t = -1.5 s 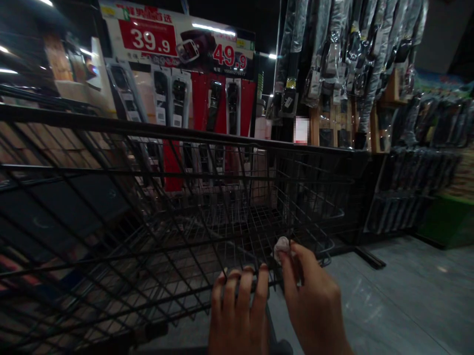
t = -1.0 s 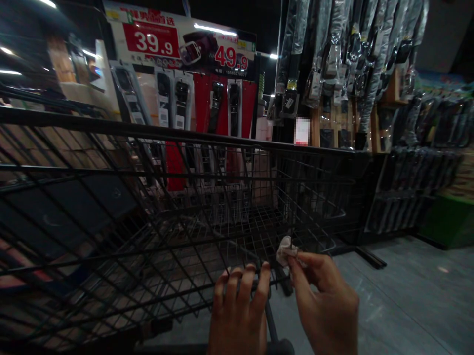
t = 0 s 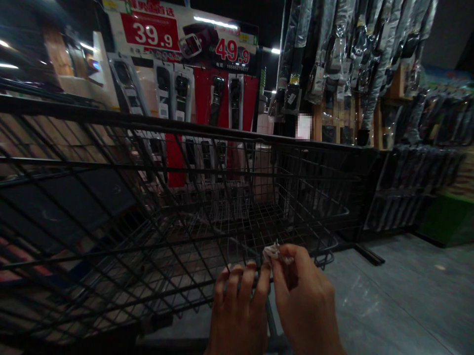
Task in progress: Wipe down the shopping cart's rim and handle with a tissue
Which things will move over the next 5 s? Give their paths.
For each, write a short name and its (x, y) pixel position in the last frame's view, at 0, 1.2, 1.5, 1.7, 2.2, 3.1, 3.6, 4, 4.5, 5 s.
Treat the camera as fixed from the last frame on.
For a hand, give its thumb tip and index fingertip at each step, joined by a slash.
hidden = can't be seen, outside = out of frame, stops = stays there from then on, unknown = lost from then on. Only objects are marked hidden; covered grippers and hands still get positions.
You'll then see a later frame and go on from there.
crumpled white tissue: (272, 253) (309, 255) (322, 273) (341, 236) (323, 247) (333, 240) (304, 278) (259, 228) (254, 231) (272, 259)
left hand: (258, 294)/(268, 269) (255, 302)/(267, 272) (256, 303)/(266, 269) (256, 301)/(265, 271) (255, 302)/(264, 271) (257, 301)/(266, 270) (257, 311)/(268, 276) (211, 279)/(208, 256) (209, 272)/(206, 246) (217, 250)/(217, 221)
right hand: (281, 256)/(276, 256) (317, 266)/(305, 264) (330, 287)/(320, 281) (342, 250)/(342, 244) (328, 252)/(320, 260) (340, 245)/(330, 245) (316, 287)/(306, 284) (273, 255)/(258, 233) (261, 253)/(251, 241) (278, 271)/(269, 266)

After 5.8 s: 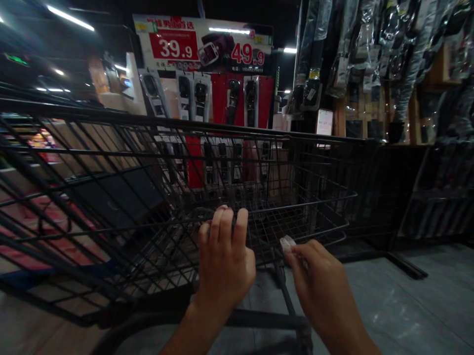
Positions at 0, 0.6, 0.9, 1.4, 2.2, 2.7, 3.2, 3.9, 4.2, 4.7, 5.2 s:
crumpled white tissue: (287, 245) (263, 234) (277, 242) (272, 233) (263, 221) (250, 241) (258, 223) (257, 235) (260, 237) (239, 231) (249, 247)
left hand: (239, 241)/(245, 211) (239, 248)/(244, 213) (237, 249)/(246, 214) (242, 253)/(244, 218) (239, 257)/(244, 219) (232, 252)/(243, 217) (235, 268)/(238, 237) (210, 274)/(189, 254) (208, 268)/(188, 244) (217, 262)/(189, 240) (218, 263)/(191, 242)
right hand: (292, 246)/(285, 253) (266, 246)/(258, 239) (282, 249)/(274, 254) (275, 242)/(266, 247) (265, 238)/(255, 229) (252, 251)/(245, 248) (258, 235)/(251, 231) (259, 240)/(254, 253) (262, 243)/(256, 253) (241, 235)/(235, 234) (250, 254)/(246, 263)

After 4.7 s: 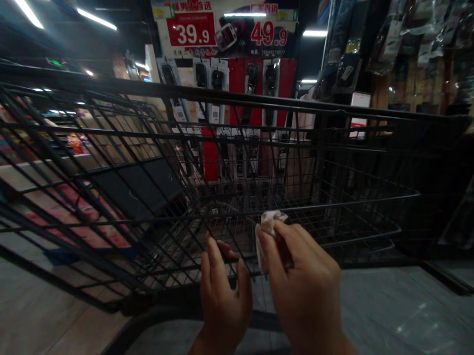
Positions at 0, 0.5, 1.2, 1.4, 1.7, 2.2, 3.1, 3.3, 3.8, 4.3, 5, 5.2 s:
crumpled white tissue: (268, 227) (276, 246) (254, 239) (261, 246) (262, 256) (235, 232) (289, 252) (305, 250) (320, 246) (241, 275) (330, 257) (367, 248)
left hand: (239, 259)/(212, 234) (240, 260)/(214, 236) (238, 264)/(212, 239) (232, 271)/(215, 236) (240, 274)/(214, 240) (234, 272)/(214, 240) (228, 271)/(219, 237) (229, 271)/(219, 236) (233, 273)/(219, 236) (230, 273)/(216, 237) (222, 273)/(217, 234) (223, 274)/(216, 235)
right hand: (272, 232)/(263, 230) (279, 254)/(273, 263) (256, 244)/(251, 256) (265, 256)/(260, 266) (265, 264)/(259, 272) (239, 236)/(231, 252) (291, 261)/(286, 256) (309, 254)/(304, 247) (321, 249)/(320, 259) (249, 292)/(241, 275) (339, 263)/(327, 253) (376, 252)/(364, 246)

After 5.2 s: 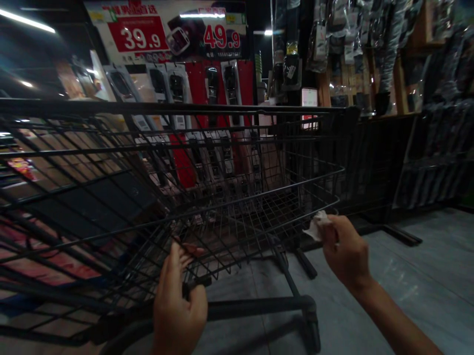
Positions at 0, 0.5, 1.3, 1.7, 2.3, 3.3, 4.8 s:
crumpled white tissue: (318, 225) (285, 251) (264, 242) (262, 240) (249, 249) (241, 257) (261, 258)
left hand: (193, 276)/(177, 241) (200, 280)/(175, 247) (229, 279)/(229, 246) (232, 270)/(234, 236) (229, 276)/(231, 247) (220, 290)/(230, 251) (231, 274)/(231, 251)
right hand: (324, 227)/(316, 224) (296, 255)/(289, 256) (273, 252)/(262, 242) (271, 252)/(262, 241) (260, 257)/(253, 245) (249, 277)/(241, 262) (270, 271)/(261, 261)

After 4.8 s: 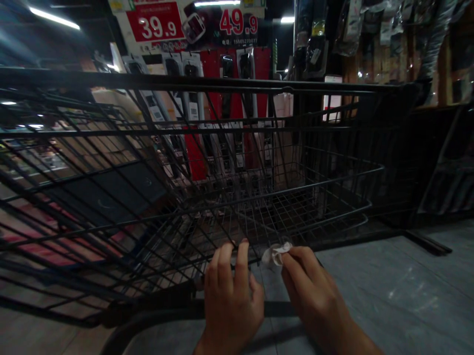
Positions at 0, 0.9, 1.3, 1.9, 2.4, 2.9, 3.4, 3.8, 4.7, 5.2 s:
crumpled white tissue: (276, 254) (293, 249) (309, 237) (323, 239) (320, 245) (330, 239) (329, 245) (331, 227) (310, 268) (334, 246)
left hand: (244, 267)/(244, 245) (250, 259)/(244, 245) (248, 262)/(243, 248) (248, 261)/(241, 248) (246, 264)/(242, 248) (247, 271)/(242, 253) (246, 273)/(242, 253) (246, 277)/(241, 253) (245, 277)/(242, 253) (246, 282)/(240, 257)
right hand: (286, 268)/(276, 257) (307, 257)/(293, 253) (323, 249)/(308, 244) (333, 247)/(322, 245) (328, 251)/(318, 248) (337, 238)/(331, 237) (336, 251)/(328, 256) (345, 234)/(335, 232) (322, 269)/(311, 274) (344, 248)/(339, 252)

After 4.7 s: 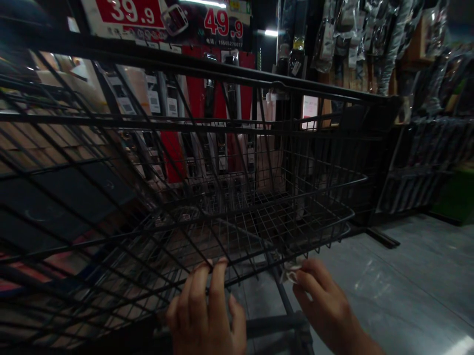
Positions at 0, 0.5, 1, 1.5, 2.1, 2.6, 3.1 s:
crumpled white tissue: (293, 274) (315, 250) (310, 257) (282, 254) (298, 263) (337, 238) (329, 234)
right hand: (303, 274)/(293, 280) (324, 251)/(320, 256) (319, 263)/(313, 270) (293, 267)/(278, 262) (311, 263)/(302, 260) (342, 237)/(344, 240) (335, 238)/(330, 242)

